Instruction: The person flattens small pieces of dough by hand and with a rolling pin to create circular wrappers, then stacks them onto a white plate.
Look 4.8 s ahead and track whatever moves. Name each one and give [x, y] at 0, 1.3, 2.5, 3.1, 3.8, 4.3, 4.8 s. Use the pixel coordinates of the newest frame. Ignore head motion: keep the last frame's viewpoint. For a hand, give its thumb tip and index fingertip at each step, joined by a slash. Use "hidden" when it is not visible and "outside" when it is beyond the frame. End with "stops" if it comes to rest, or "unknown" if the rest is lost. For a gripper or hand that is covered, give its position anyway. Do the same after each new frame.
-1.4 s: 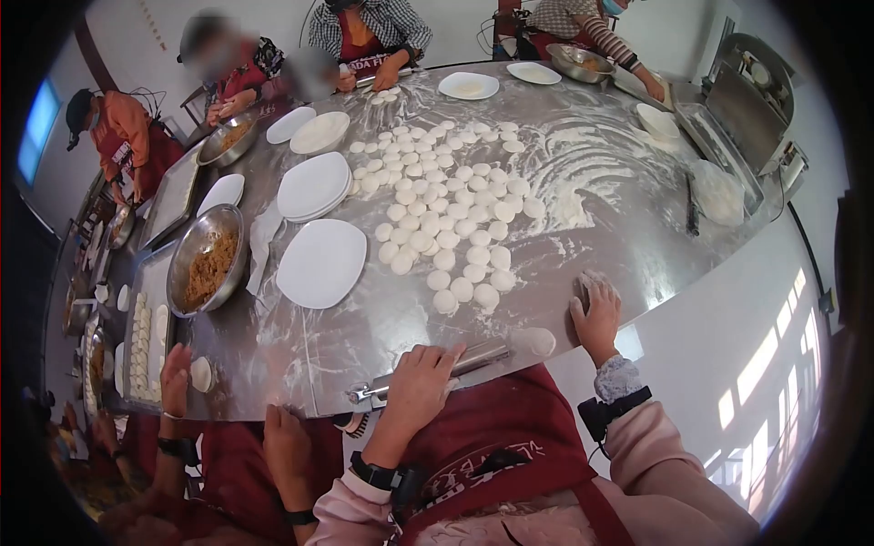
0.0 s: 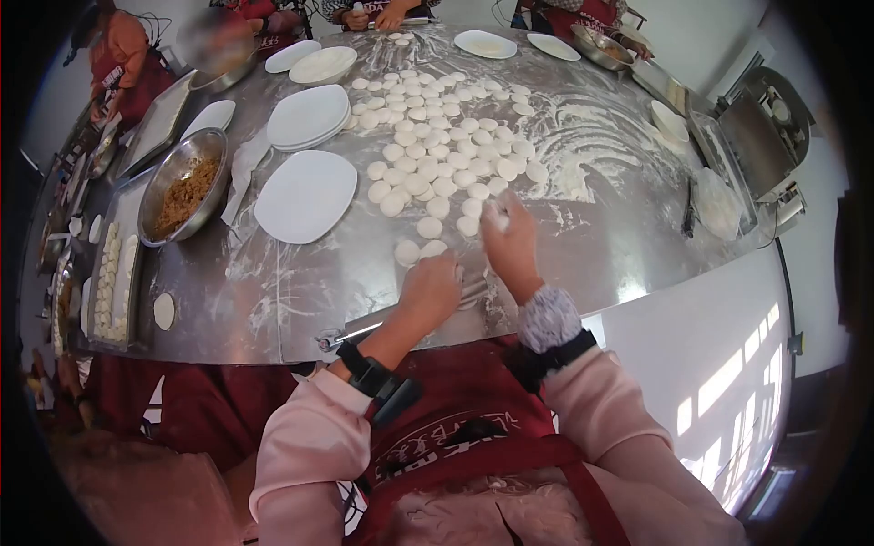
metal rolling pin with handle: [389, 318] [383, 312] [439, 324] [383, 314] [439, 331] [434, 325] [415, 335]
round piece of dough: [468, 296] [464, 296] [461, 290] [457, 305] [456, 297] [459, 293] [355, 219]
left hand: [459, 272]/[451, 268] [459, 263]/[455, 257] [451, 278]/[449, 270] [462, 268]/[465, 262] [445, 283]/[450, 276] [444, 280]/[450, 274] [332, 215]/[327, 192]
right hand: [489, 210]/[497, 209] [480, 203]/[489, 197] [504, 239]/[511, 236] [487, 203]/[497, 203] [513, 263]/[522, 260] [508, 244]/[516, 241] [513, 255]/[518, 251]

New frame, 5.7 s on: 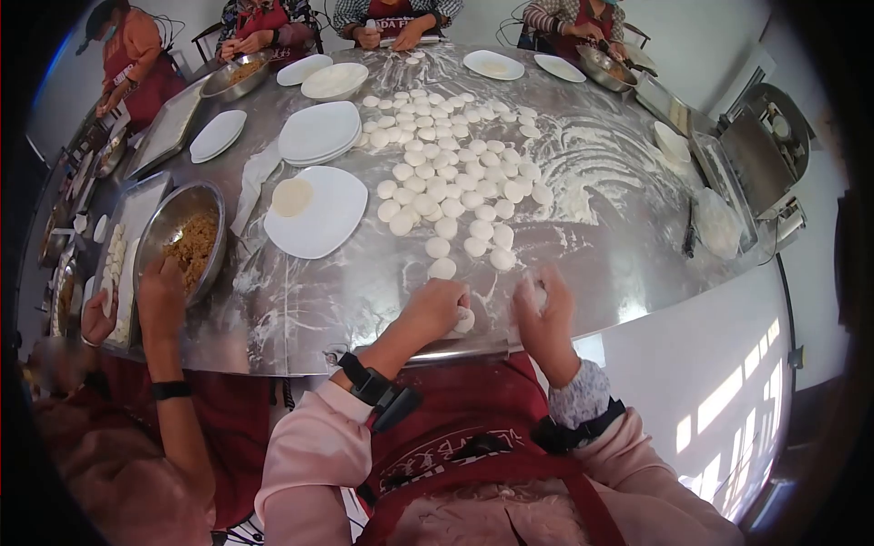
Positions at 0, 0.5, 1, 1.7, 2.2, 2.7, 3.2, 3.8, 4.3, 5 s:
metal rolling pin with handle: [448, 349] [412, 337] [393, 331] [446, 348] [442, 339] [391, 335] [391, 332] [449, 344] [452, 353] [392, 335]
left hand: [465, 310]/[460, 305] [463, 300]/[455, 295] [467, 287]/[460, 284] [459, 301]/[459, 295] [459, 299]/[459, 296] [469, 290]/[468, 282] [466, 286]/[470, 280] [456, 299]/[460, 290] [454, 293]/[457, 286] [463, 290]/[464, 285]
right hand: [514, 282]/[520, 279] [501, 245]/[512, 243] [489, 223]/[497, 220] [517, 283]/[524, 273] [512, 268]/[519, 263] [497, 237]/[508, 231] [493, 227]/[503, 223] [516, 272]/[523, 266] [522, 283]/[529, 277] [496, 235]/[506, 230]

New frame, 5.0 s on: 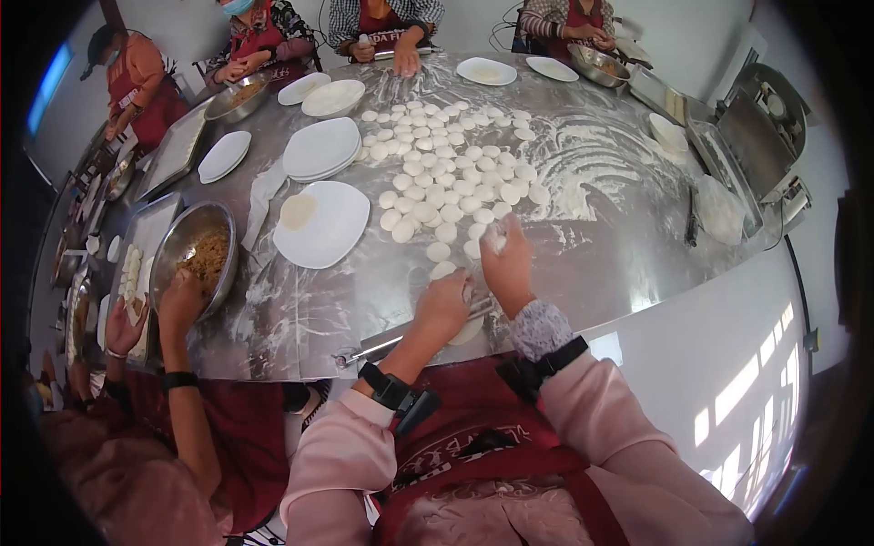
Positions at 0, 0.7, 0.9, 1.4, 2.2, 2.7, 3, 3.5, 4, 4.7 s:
metal rolling pin with handle: [396, 336] [429, 351] [425, 345] [454, 343] [448, 346] [391, 347] [450, 350] [447, 335] [398, 335] [452, 346]
round piece of dough: [466, 328] [412, 278] [296, 225] stops
round piece of dough: [442, 272] [442, 272] [442, 272] [455, 288] [469, 318] [472, 317] [473, 316] [476, 312] [476, 314] [469, 317]
left hand: [463, 291]/[465, 286] [397, 268]/[389, 254] [340, 241]/[329, 225] [446, 281]/[444, 272] [464, 306]/[457, 305] [467, 296]/[464, 289] [463, 305]/[462, 302] [466, 307]/[466, 299] [468, 294]/[467, 288] [459, 298]/[461, 291]
right hand: [490, 236]/[500, 231] [517, 281]/[523, 274] [509, 265]/[515, 260] [512, 276]/[518, 266] [511, 275]/[522, 258] [490, 238]/[501, 228] [516, 278]/[521, 272] [507, 262]/[519, 244] [490, 237]/[502, 223] [512, 273]/[519, 269]

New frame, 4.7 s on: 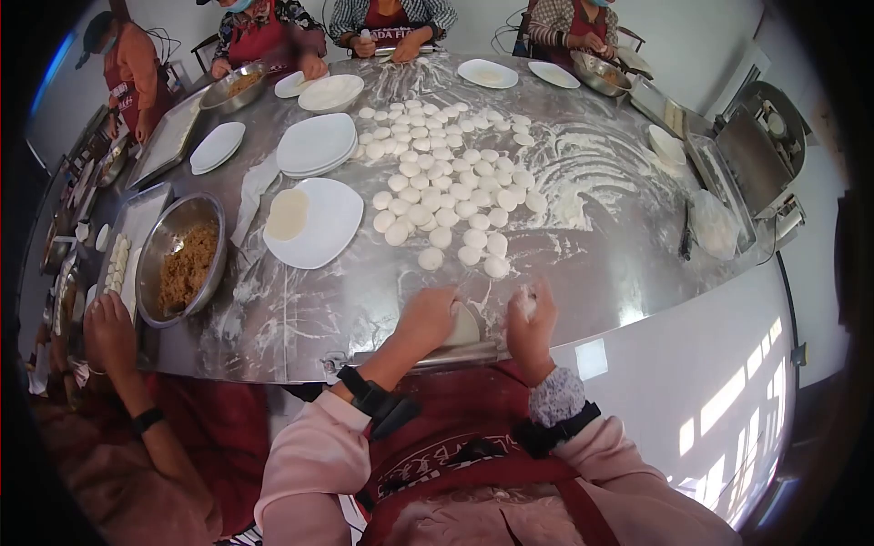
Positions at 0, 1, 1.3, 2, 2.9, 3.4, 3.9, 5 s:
metal rolling pin with handle: [444, 355] [448, 347] [442, 354] [387, 345] [440, 355] [437, 358] [399, 343] [442, 341]
round piece of dough: [462, 325] [464, 323] [461, 327] [458, 336] [302, 193] stops
round piece of dough: [430, 258] [430, 258] [430, 258] [430, 258] [437, 276] [455, 328] [461, 320] [467, 315]
left hand: [452, 305]/[454, 298] [451, 310]/[451, 304] [451, 306]/[448, 302] [455, 300]/[450, 293] [434, 291]/[443, 275] [452, 321]/[446, 314] [458, 309]/[451, 304] [460, 302]/[458, 295]
right hand: [508, 282]/[515, 279] [507, 277]/[516, 268] [510, 289]/[517, 287] [491, 245]/[500, 242] [509, 283]/[516, 273] [507, 286]/[515, 283] [497, 257]/[505, 252] [502, 265]/[510, 262]

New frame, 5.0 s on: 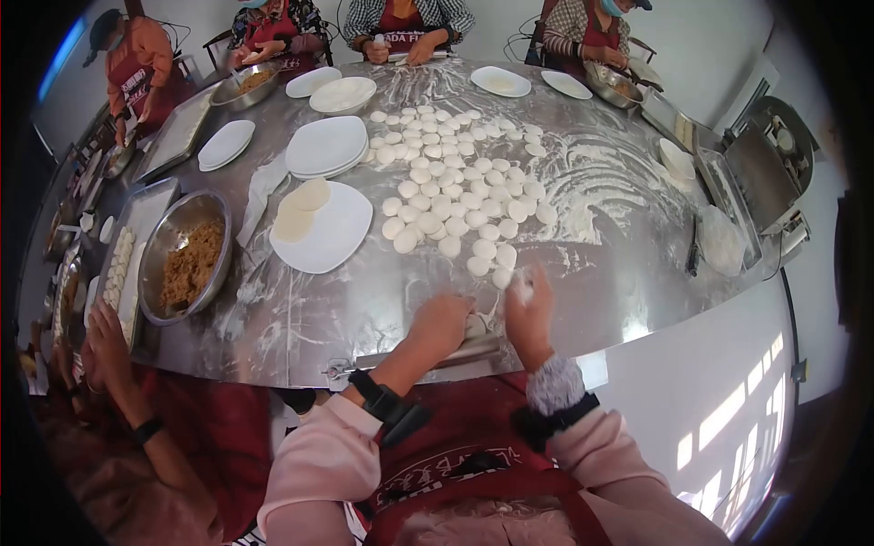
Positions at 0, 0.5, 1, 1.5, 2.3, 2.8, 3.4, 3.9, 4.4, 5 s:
metal rolling pin with handle: [448, 352] [449, 367] [442, 372] [393, 349] [440, 359] [395, 355] [394, 352] [443, 358] [443, 366] [437, 353]
round piece of dough: [474, 326] [472, 317] [449, 328] [467, 340] [467, 333] [468, 329] [471, 335] [466, 330] [460, 334] [463, 327]
left hand: [468, 313]/[466, 306] [462, 312]/[462, 304] [452, 326]/[454, 316] [468, 306]/[462, 300] [457, 321]/[456, 315] [463, 311]/[463, 305] [462, 310]/[464, 302] [452, 313]/[457, 307] stops
right hand: [512, 278]/[519, 275] [520, 301]/[525, 295] [521, 304]/[524, 300] [494, 250]/[501, 244] [516, 289]/[523, 285] [504, 264]/[512, 261] [500, 260]/[510, 255] [512, 280]/[517, 280] [518, 300]/[524, 295] [509, 277]/[517, 274]

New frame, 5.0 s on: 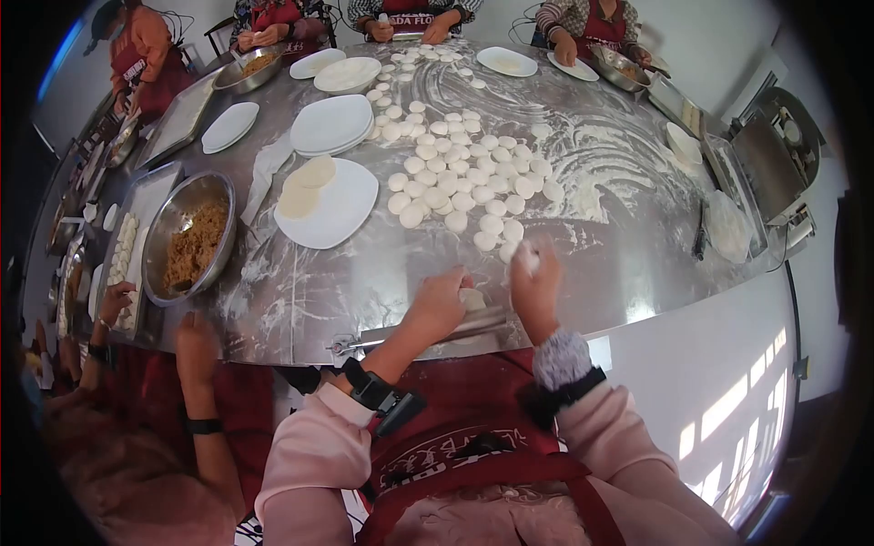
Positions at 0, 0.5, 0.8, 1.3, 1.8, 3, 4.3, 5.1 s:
metal rolling pin with handle: [444, 328] [434, 324] [432, 346] [433, 342] [434, 341] [457, 344] [416, 327] [400, 325]
round piece of dough: [470, 300] [468, 299] [442, 295] [321, 187] [339, 223] stops
round piece of dough: [411, 216] [411, 216] [411, 216] [411, 216] [411, 216] [470, 310] [479, 301] [481, 305]
left hand: [458, 291]/[465, 282] [463, 291]/[462, 281] [442, 288]/[441, 266] [316, 201]/[307, 179] [331, 230]/[326, 209] [468, 301]/[462, 294] [473, 286]/[470, 279] [476, 282]/[475, 274]
right hand: [516, 250]/[525, 247] [517, 248]/[522, 248] [532, 279]/[535, 279] [529, 273]/[532, 270] [528, 270]/[530, 269] [532, 280]/[535, 281] [515, 245]/[521, 240] [508, 222]/[516, 221]

